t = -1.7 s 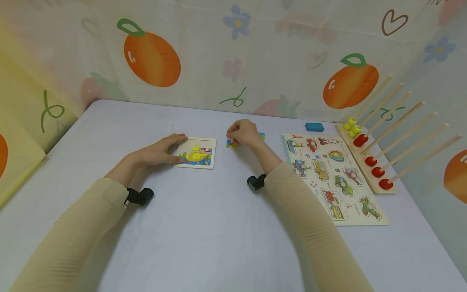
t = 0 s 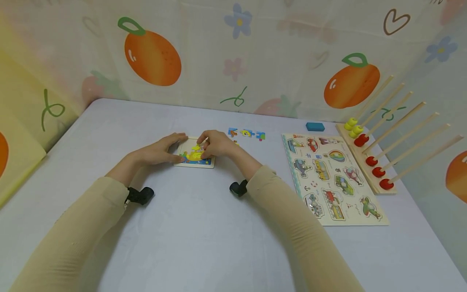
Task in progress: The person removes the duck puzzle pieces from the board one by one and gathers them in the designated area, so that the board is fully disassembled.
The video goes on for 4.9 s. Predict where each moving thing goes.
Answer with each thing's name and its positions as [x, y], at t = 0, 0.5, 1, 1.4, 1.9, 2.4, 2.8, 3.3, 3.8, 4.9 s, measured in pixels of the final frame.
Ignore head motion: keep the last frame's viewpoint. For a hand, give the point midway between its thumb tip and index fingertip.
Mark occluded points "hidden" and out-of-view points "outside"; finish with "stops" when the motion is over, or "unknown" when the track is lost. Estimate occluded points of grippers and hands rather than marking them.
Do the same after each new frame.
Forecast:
yellow duck-body jigsaw piece: [196, 150] [196, 150] [196, 150] [196, 150] [196, 149] [196, 148] [196, 147] [196, 143] [210, 130] [246, 141]
right hand: [196, 151] [196, 151] [196, 151] [196, 150] [196, 150] [195, 146] [195, 143] [195, 138] [210, 124] [245, 135]

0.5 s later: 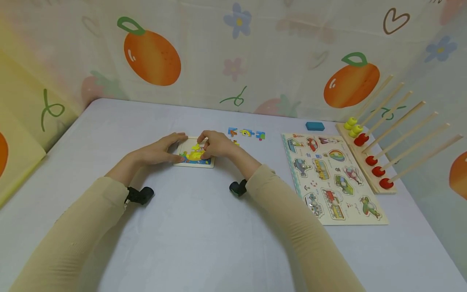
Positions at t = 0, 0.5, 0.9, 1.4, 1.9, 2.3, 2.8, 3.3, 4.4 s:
yellow duck-body jigsaw piece: [196, 149] [196, 149] [196, 149] [196, 149] [196, 148] [196, 147] [196, 143] [210, 129] [246, 140]
right hand: [196, 150] [196, 151] [195, 150] [196, 149] [194, 146] [195, 143] [195, 138] [210, 123] [244, 135]

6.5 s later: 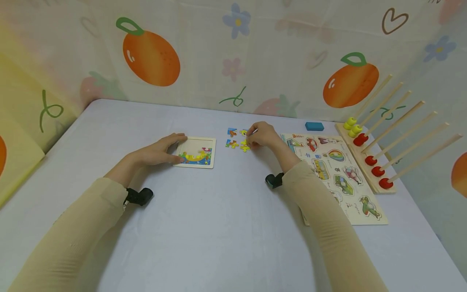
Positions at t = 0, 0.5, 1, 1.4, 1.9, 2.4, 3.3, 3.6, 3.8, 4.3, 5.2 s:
right hand: [243, 139] [232, 136] [218, 140] [208, 145] [201, 151] [202, 154] [201, 154] [201, 153] [201, 153] [200, 152] [209, 141]

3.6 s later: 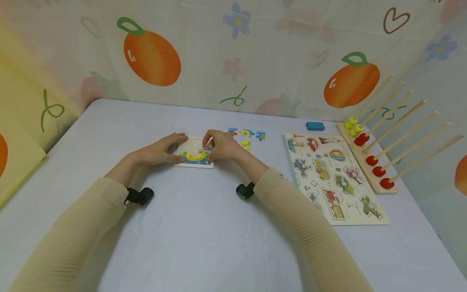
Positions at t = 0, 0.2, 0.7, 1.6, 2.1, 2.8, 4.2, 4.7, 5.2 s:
pink and yellow jigsaw piece: [207, 148] [207, 148] [206, 149] [212, 144] [236, 139] [258, 142] [259, 146] stops
right hand: [202, 153] [202, 153] [201, 152] [209, 141] [233, 136] [253, 142] stops

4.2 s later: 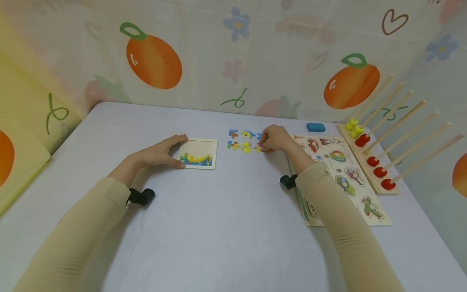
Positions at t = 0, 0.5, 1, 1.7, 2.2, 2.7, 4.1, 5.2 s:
right hand: [257, 148] [257, 148] [257, 144] [239, 139] [217, 143] [201, 148] [186, 159] [186, 159]

